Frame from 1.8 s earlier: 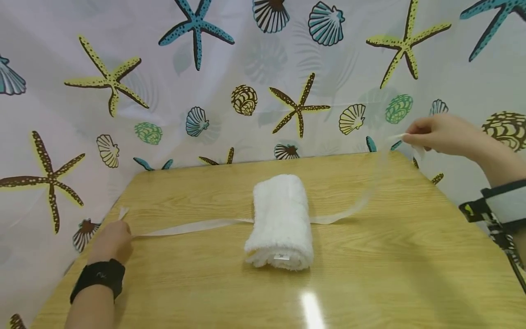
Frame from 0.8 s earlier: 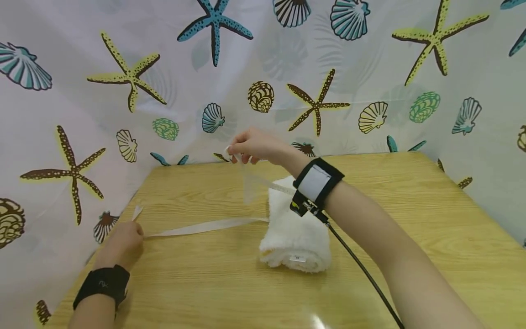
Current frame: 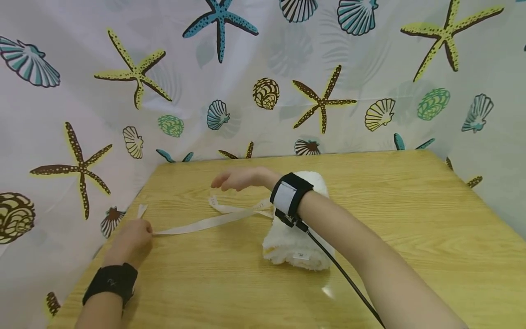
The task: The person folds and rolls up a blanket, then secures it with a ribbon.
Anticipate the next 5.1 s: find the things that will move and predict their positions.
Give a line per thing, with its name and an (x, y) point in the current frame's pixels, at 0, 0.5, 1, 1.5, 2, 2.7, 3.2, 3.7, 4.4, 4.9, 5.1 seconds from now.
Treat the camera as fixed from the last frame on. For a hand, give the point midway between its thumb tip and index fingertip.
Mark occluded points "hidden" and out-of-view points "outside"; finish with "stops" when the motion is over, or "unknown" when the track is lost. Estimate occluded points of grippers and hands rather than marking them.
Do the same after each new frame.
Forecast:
cream printed ribbon: (242, 214) (260, 207) (266, 204) (269, 205) (284, 198) (342, 207) (347, 209) (371, 189) (339, 170) (325, 190) (329, 187)
left hand: (156, 233) (157, 231) (156, 208) (198, 158) (288, 127) (377, 179) (374, 179) (347, 206) (318, 195) (305, 192) (304, 192)
right hand: (221, 186) (277, 167) (353, 190) (411, 180) (455, 187) (434, 211) (366, 206) (425, 193) (443, 141) (442, 153) (434, 164)

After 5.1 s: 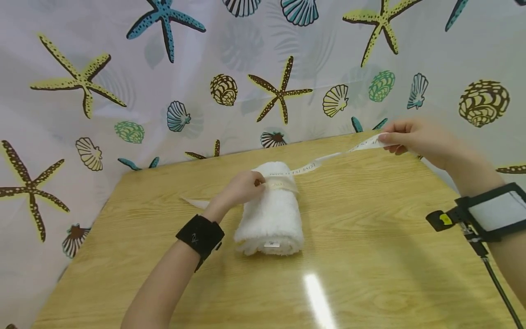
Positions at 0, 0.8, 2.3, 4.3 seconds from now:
cream printed ribbon: (288, 175) (288, 181) (281, 176) (279, 187)
left hand: (267, 183) (279, 176) (285, 160) (223, 187)
right hand: (375, 143) (355, 169) (290, 173) (313, 219)

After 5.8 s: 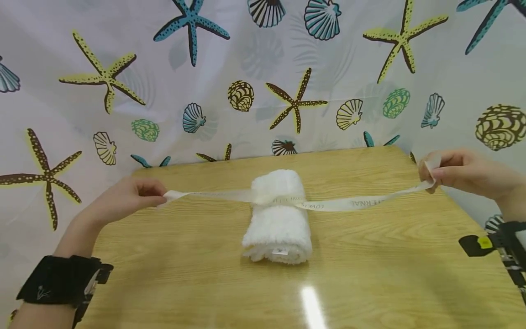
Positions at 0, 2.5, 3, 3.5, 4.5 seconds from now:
left hand: (175, 198) (139, 217) (136, 215) (179, 204) (245, 214)

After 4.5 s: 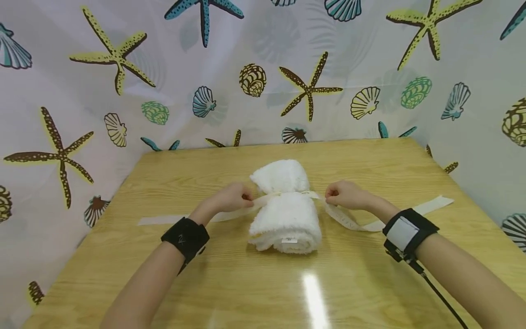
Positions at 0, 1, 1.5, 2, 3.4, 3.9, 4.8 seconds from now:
cream printed ribbon: (288, 194) (285, 193) (270, 193) (248, 198) (282, 195) (293, 197) (289, 197)
left hand: (254, 203) (220, 223) (182, 212) (175, 214) (287, 264) (334, 261) (246, 208)
right hand: (326, 200) (336, 188) (293, 186) (263, 193) (277, 170) (276, 172) (270, 175)

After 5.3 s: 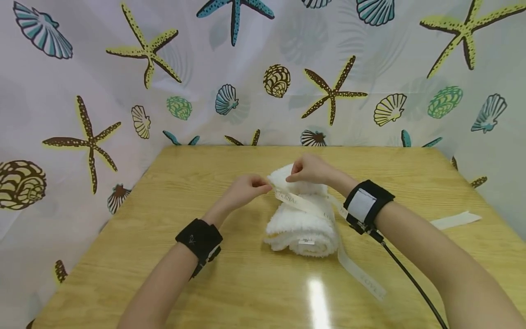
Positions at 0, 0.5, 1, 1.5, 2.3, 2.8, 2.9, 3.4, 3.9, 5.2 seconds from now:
cream printed ribbon: (300, 201) (306, 202) (311, 202) (316, 200) (320, 199) (318, 199) (318, 199) (316, 199) (309, 197) (301, 193)
left hand: (272, 189) (283, 190) (282, 186) (282, 180) (280, 182) (280, 184) (279, 184) (279, 186) (280, 189) (283, 177)
right hand: (291, 180) (321, 200) (336, 228) (347, 220) (384, 223) (430, 233) (440, 231) (394, 141) (271, 131) (290, 181)

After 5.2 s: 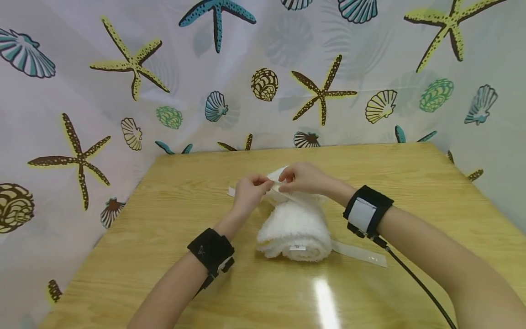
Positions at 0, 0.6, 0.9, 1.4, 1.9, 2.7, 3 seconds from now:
left hand: (273, 182) (265, 196) (263, 201) (271, 205) (226, 219) (242, 229) (257, 189)

